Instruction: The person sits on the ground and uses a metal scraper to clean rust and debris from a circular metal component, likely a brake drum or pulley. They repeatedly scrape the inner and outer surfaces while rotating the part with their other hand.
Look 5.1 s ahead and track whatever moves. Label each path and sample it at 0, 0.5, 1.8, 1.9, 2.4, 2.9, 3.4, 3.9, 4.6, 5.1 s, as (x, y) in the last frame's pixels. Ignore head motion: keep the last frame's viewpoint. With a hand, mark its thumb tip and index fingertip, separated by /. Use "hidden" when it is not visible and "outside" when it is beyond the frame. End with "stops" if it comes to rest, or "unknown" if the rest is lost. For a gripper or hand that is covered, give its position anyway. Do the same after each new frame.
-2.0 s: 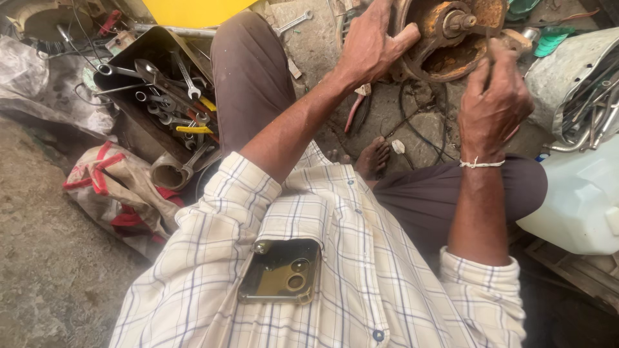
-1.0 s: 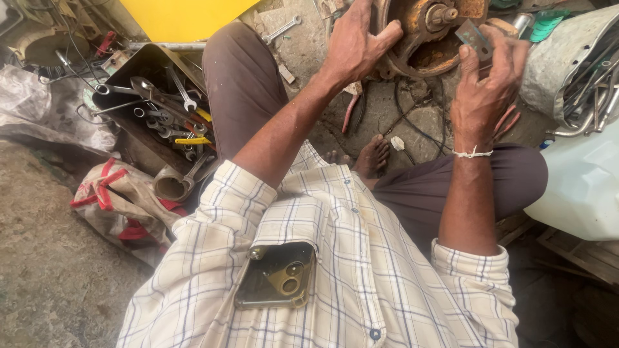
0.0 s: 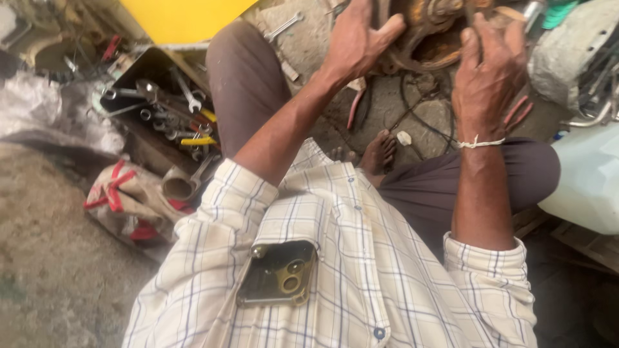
rusty round pump housing with motor: (432, 21) (438, 26) (438, 26) (444, 26) (442, 25) (433, 23) (454, 22) (444, 19) (449, 17) (448, 25)
flat metal scraper blade: (470, 15) (478, 32) (479, 20) (478, 20) (469, 19) (464, 0) (490, 35) (470, 37) (473, 19) (473, 17)
left hand: (399, 23)/outside (402, 23)/outside (443, 29)/outside (448, 24)/(456, 4) (446, 44)/(449, 16) (454, 26)/(456, 3) (449, 30)/outside (453, 36)/(462, 11) (456, 34)/outside (450, 41)/outside
right hand: (468, 51)/(479, 34) (473, 45)/(481, 30) (476, 44)/(496, 10) (474, 43)/(490, 11) (467, 26)/outside (465, 23)/(475, 1) (484, 52)/(506, 23) (464, 36)/outside (472, 34)/(489, 1) (479, 40)/(494, 8)

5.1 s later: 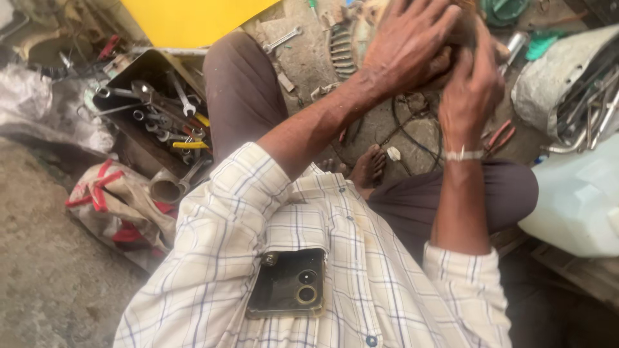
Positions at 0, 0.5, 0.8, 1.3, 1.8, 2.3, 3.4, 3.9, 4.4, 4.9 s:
rusty round pump housing with motor: (443, 37) (437, 45) (437, 49) (444, 48) (434, 46) (427, 41) (437, 32) (435, 27) (431, 27) (428, 30)
flat metal scraper blade: (467, 31) (472, 39) (462, 45) (462, 41) (458, 38) (472, 52) (460, 45) (446, 32) (463, 48) (453, 47)
left hand: (444, 52)/(447, 11) (438, 57)/(444, 14) (442, 49)/(446, 10) (445, 55)/(456, 13) (433, 51)/(451, 4) (434, 49)/(435, 11) (433, 49)/outside (432, 46)/outside (433, 48)/outside (429, 47)/outside
right hand: (472, 52)/(487, 23) (466, 49)/(473, 37) (463, 57)/(476, 39) (460, 52)/(479, 25) (454, 53)/(474, 28) (468, 62)/(472, 52) (460, 52)/(458, 46) (460, 52)/(459, 43) (466, 68)/(467, 62) (455, 56)/(454, 45)

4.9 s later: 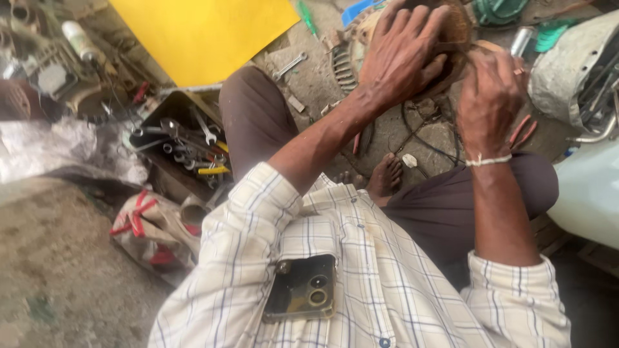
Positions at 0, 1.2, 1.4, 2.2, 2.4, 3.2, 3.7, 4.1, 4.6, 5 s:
rusty round pump housing with motor: (437, 43) (436, 49) (436, 46) (413, 51) (416, 55) (420, 58) (423, 56) (421, 53) (425, 45) (419, 47)
flat metal scraper blade: (466, 54) (467, 54) (467, 54) (490, 68) (488, 78) (452, 50) (448, 40) (454, 46) stops
left hand: (441, 58)/(441, 5) (444, 58)/(442, 3) (439, 58)/(438, 0) (421, 72)/(434, 41) (419, 78)/(427, 41) (408, 88)/(377, 21) (412, 82)/(382, 16) (414, 78)/(382, 11) (411, 73)/(379, 11) (410, 73)/(377, 10)
right hand: (470, 63)/(467, 52) (473, 62)/(470, 54) (470, 60)/(468, 53) (486, 88)/(490, 81) (481, 87)/(482, 87) (461, 63)/(462, 54) (462, 59)/(464, 44) (464, 60)/(466, 50) (460, 62)/(466, 46) (463, 55)/(467, 45)

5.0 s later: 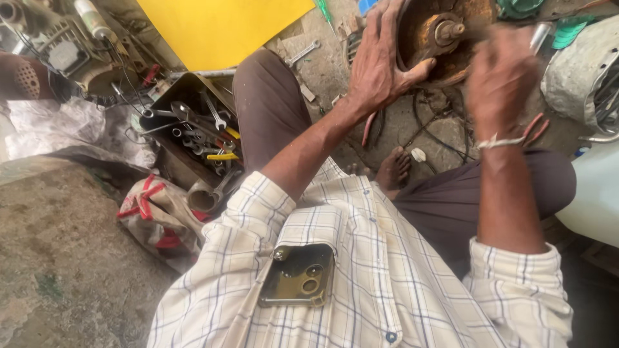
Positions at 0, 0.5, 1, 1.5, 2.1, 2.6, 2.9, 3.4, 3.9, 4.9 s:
rusty round pump housing with motor: (441, 35) (439, 37) (441, 37) (438, 43) (436, 38) (436, 33) (438, 34) (433, 33) (426, 29) (419, 35)
flat metal scraper blade: (480, 34) (500, 37) (501, 49) (465, 74) (468, 33) (481, 11) (481, 18) (466, 45) (463, 11) (520, 47)
left hand: (429, 62)/outside (429, 62)/outside (427, 64)/outside (424, 61)/(395, 3) (427, 64)/(397, 3) (429, 63)/outside (429, 61)/(393, 1) (429, 60)/outside (421, 60)/outside (403, 65)/outside
right hand: (485, 46)/(489, 34) (506, 54)/(509, 53) (503, 63)/(505, 60) (472, 86)/(479, 66) (470, 53)/(482, 35) (472, 38)/(486, 16) (471, 44)/(485, 24) (464, 44)/(480, 28) (457, 36)/(472, 9) (511, 65)/(522, 51)

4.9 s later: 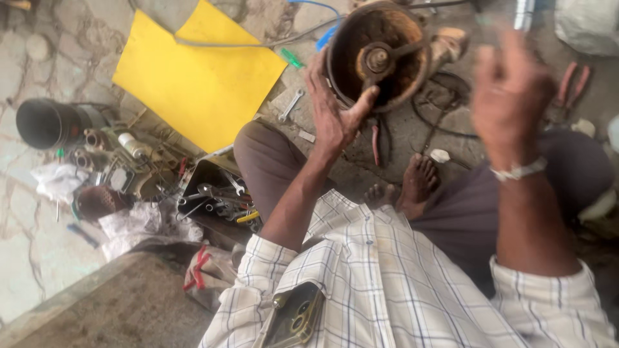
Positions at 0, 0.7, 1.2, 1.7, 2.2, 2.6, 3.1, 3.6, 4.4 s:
rusty round pump housing with motor: (379, 58) (391, 32) (385, 21) (380, 30) (391, 36) (401, 41) (401, 37) (398, 36) (401, 40)
flat metal scraper blade: (491, 31) (561, 38) (510, 39) (463, 40) (458, 42) (441, 37) (411, 51) hidden hidden
left hand: (375, 87)/(325, 46) (393, 96)/(326, 36) (385, 82)/(322, 26) (380, 77)/(320, 23) (389, 84)/(336, 20) (379, 67)/(346, 24) (379, 61)/(344, 20) (382, 62)/(347, 21) (383, 64)/(348, 27)
right hand: (487, 51)/(496, 33) (552, 53)/(551, 60) (492, 49)/(496, 51) (476, 41)/(481, 29) (467, 49)/(469, 43) (445, 52)/(448, 35) (420, 60)/(420, 43) (410, 71)/(393, 51) (414, 65)/(395, 51)

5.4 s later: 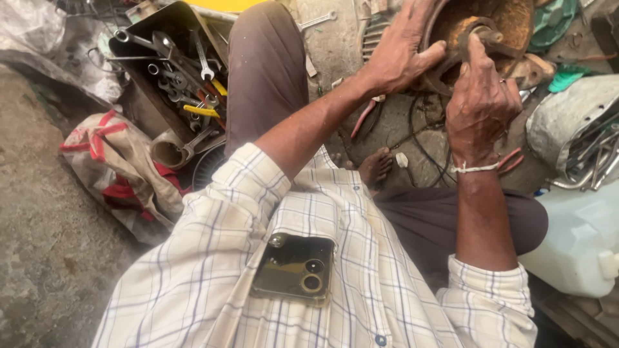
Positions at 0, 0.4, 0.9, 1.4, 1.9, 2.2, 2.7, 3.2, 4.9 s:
rusty round pump housing with motor: (474, 41) (478, 35) (480, 34) (484, 25) (477, 33) (482, 14) (482, 14) (466, 30) (437, 41)
flat metal scraper blade: (467, 48) (469, 41) (474, 47) (473, 47) (472, 48) (473, 36) (466, 20) (458, 2) hidden
left hand: (442, 44)/outside (445, 47)/outside (450, 44)/outside (447, 38)/outside (444, 34)/outside (445, 53)/(445, 16) (420, 42)/(436, 15) (432, 22)/(440, 2) (447, 20)/(474, 5)
right hand: (472, 68)/(482, 40) (476, 66)/(484, 43) (484, 62)/(495, 39) (479, 49)/(483, 26) (472, 66)/(478, 39) (470, 63)/(480, 57) (459, 61)/(488, 41) (503, 64)/(510, 72) (494, 56)/(495, 60)

